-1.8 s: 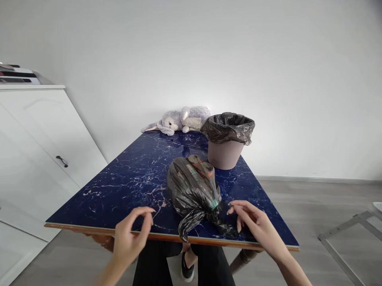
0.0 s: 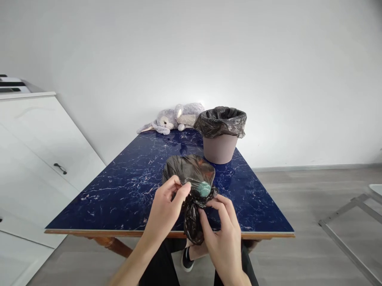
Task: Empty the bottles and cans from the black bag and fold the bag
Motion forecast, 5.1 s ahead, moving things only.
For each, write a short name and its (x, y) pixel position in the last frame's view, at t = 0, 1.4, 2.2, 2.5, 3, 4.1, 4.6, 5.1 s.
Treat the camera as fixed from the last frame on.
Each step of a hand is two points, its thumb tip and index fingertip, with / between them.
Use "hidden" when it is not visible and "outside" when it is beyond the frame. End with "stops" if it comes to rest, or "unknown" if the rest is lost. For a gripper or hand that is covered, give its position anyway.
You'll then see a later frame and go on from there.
black plastic bag: (191, 181) (177, 182) (176, 187) (172, 183) (168, 180) (167, 183) (169, 184) (151, 174)
clear water bottle with teal cap: hidden hidden hidden hidden hidden (181, 185) (191, 180) (170, 205)
left hand: (189, 183)/(180, 199) (154, 152)/(146, 161) (165, 145)/(161, 155) (154, 128)/(150, 135) (159, 127)/(156, 133) (157, 181)/(157, 172) (153, 191)/(154, 183) (184, 208)/(176, 187)
right hand: (205, 209)/(205, 205) (216, 199)/(210, 193) (183, 214)/(184, 221) (198, 222)/(198, 229) (172, 227)/(172, 199) (200, 191)/(197, 189) (200, 185)/(203, 179) (182, 209)/(178, 185)

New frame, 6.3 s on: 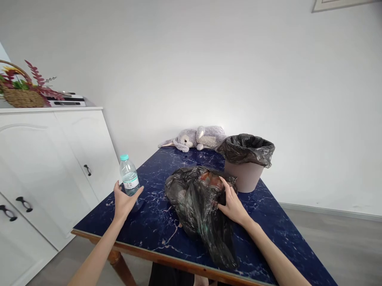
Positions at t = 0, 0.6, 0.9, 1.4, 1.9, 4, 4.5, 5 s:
black plastic bag: (200, 205) (203, 208) (202, 201) (200, 202) (203, 202) (200, 203) (200, 194) (212, 188)
clear water bottle with teal cap: (203, 220) (203, 220) (203, 220) (198, 210) (208, 191) (114, 188) (117, 186) (117, 186)
left hand: (142, 187)/(120, 181) (186, 200)/(185, 183) (184, 198)/(182, 187) (184, 200)/(183, 190) (183, 200)/(182, 190) (134, 203)/(110, 192) (228, 241)/(244, 236) (207, 195)/(206, 181)
right hand: (217, 200)/(221, 178) (222, 192)/(229, 180) (219, 192)/(223, 201) (205, 220)/(206, 200) (215, 192)/(215, 188) (208, 208)/(207, 210) (220, 199)/(210, 187) (225, 196)/(217, 181)

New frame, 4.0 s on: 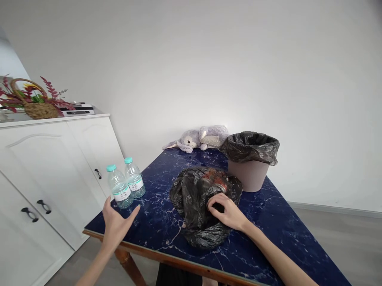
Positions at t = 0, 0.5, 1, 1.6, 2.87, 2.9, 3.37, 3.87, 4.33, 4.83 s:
black plastic bag: (201, 202) (203, 193) (215, 187) (209, 188) (205, 206) stops
orange soda can: hidden hidden (209, 180) (209, 177) (142, 189) (138, 193) (99, 212) (104, 211) (108, 209) (108, 209)
orange soda can: hidden hidden (225, 182) (228, 182) (229, 182) (229, 183) (230, 181) (238, 182) (222, 209) (162, 171)
left hand: (140, 203)/(117, 193) (230, 241)/(246, 236) (210, 194)/(209, 180) (213, 180)/(202, 168) (133, 192)/(151, 188) (130, 196)/(146, 189) (115, 215)/(107, 209) unknown
right hand: (211, 208)/(210, 209) (225, 199)/(214, 186) (229, 195)/(220, 180) (229, 194)/(223, 183) (233, 180)/(237, 183) (233, 180)/(237, 183) (235, 180)/(237, 183) (244, 177)/(231, 182) (234, 205)/(219, 196) (223, 195)/(212, 192)

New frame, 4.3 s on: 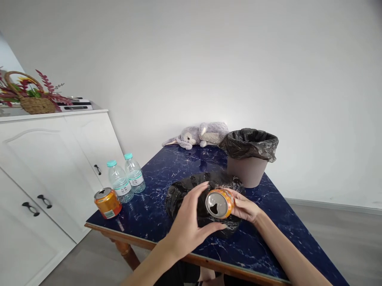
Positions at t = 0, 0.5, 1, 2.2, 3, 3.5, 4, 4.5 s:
black plastic bag: (194, 195) (194, 195) (194, 195) (194, 208) (197, 227) (227, 238) (241, 245) (228, 245)
orange soda can: (220, 203) (161, 167) (154, 179) (147, 172) stops
left hand: (222, 224)/(208, 187) (170, 166)/(157, 161) (163, 179)/(150, 176) (168, 182)/(164, 176) (176, 218)/(176, 200) (178, 206)/(182, 201) (200, 204)/(208, 201) (188, 200)/(186, 210)
right hand: (231, 200)/(217, 191) (221, 191)/(211, 188) (218, 195)/(208, 193) (220, 192)/(212, 192) (219, 235)/(225, 231) (278, 215)/(267, 195) unknown

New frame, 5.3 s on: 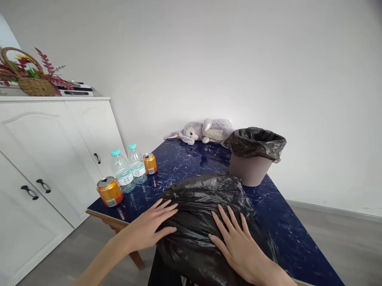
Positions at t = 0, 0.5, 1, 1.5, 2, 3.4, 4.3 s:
black plastic bag: (209, 224) (206, 225) (215, 230) (214, 222) (210, 221) (204, 221) (229, 222)
left hand: (174, 228)/(183, 209) (161, 233)/(173, 213) (154, 225)/(167, 221) (179, 214)/(185, 195) (183, 220)/(190, 202) (166, 216)/(171, 198) (180, 223)/(187, 213)
right hand: (209, 237)/(211, 213) outside/(214, 250) unknown

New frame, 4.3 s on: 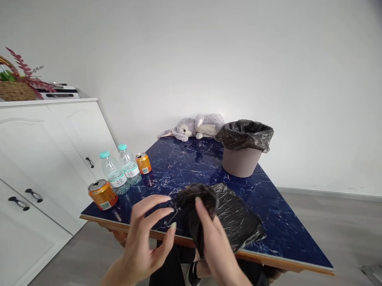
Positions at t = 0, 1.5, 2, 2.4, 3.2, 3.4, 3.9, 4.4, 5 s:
black plastic bag: (220, 214) (230, 212) (242, 216) (251, 213) (244, 208) (245, 211) (250, 192) stops
left hand: (170, 220)/(176, 210) (205, 237)/(209, 205) (221, 195)/(217, 199) (243, 210)/(249, 197) (216, 205)/(221, 189) (207, 207)/(209, 189) (207, 206)/(206, 187) (203, 207)/(205, 189) (180, 202)/(183, 188)
right hand: (199, 200)/(193, 196) (234, 242)/(218, 227) (266, 214)/(261, 214) (262, 204)/(260, 197) (229, 227)/(231, 205) (218, 240)/(220, 216) (239, 216)/(233, 201) (238, 223)/(229, 211) (228, 207)/(221, 211)

